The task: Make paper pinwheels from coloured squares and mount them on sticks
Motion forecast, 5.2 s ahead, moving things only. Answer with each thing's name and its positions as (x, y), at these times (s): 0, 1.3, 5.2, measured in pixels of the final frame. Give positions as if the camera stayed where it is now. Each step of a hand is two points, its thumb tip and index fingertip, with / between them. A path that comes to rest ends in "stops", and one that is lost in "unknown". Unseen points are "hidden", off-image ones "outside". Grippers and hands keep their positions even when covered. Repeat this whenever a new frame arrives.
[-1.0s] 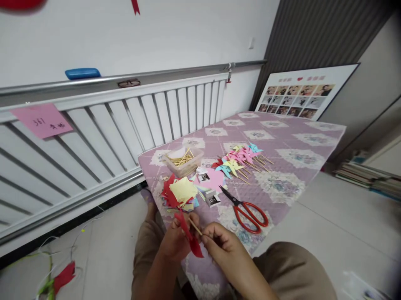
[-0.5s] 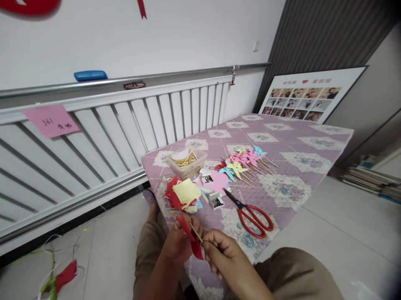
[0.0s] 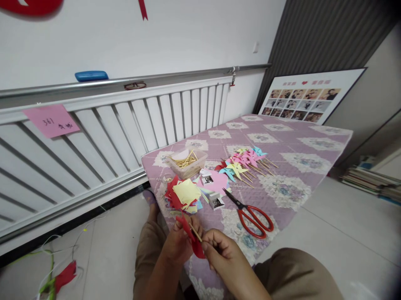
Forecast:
red paper pinwheel: (191, 237) (194, 224) (239, 169)
wooden stick: (198, 237) hidden (259, 183)
left hand: (189, 229)/(187, 233) (193, 221)/(191, 219) (205, 234)/(209, 235)
right hand: (201, 241)/(205, 251) (199, 237)/(204, 247) (272, 191)/(270, 192)

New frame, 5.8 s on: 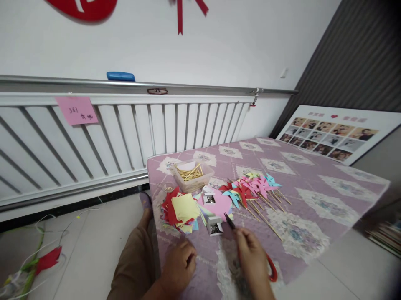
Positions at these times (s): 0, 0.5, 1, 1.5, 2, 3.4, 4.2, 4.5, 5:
yellow paper square with slits: (185, 207) (185, 207) (187, 207) (187, 207) (183, 194) (204, 248) (205, 250) (204, 252) (198, 243)
left hand: (190, 259)/(197, 260) (178, 216)/(182, 212) (179, 215)/(178, 218) (178, 208)/(178, 212) (172, 196)/(174, 198) (193, 247)/(191, 236) (198, 245)/(200, 243) (206, 248)/(209, 246) (197, 240)/(198, 235)
right hand: (238, 233)/(235, 230) (200, 247)/(196, 249) (199, 248)/(195, 250) (199, 247)/(195, 250) (199, 246)/(196, 246) (214, 244)/(211, 243) (215, 244)/(212, 245) (213, 245)/(210, 247) (217, 245)/(211, 241)

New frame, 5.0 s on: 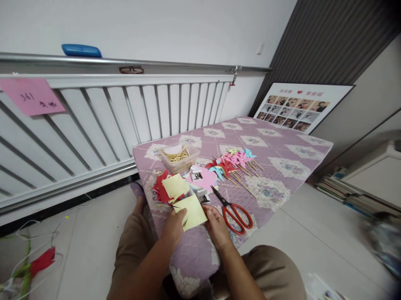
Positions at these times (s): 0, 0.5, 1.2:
right hand: (206, 209)/(201, 207) (195, 215)/(194, 215) (210, 214)/(209, 217)

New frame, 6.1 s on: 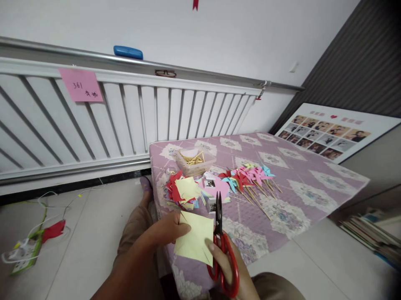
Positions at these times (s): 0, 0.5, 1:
yellow paper square with slits: (195, 237) (205, 224) (203, 226)
right hand: (209, 241)/(207, 228) (214, 231)/(211, 223) (210, 233)/(211, 228)

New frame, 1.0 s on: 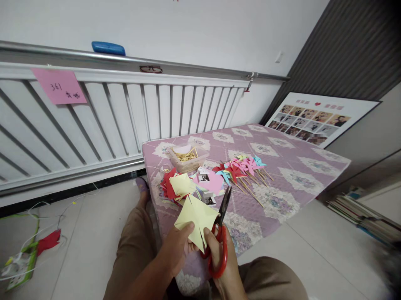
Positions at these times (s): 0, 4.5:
yellow paper square with slits: (197, 220) (188, 232)
red-handled scissors: (219, 233) (211, 237)
left hand: (196, 223)/(201, 217) (178, 218)/(180, 208)
right hand: (204, 225)/(205, 221) (196, 230)/(197, 219)

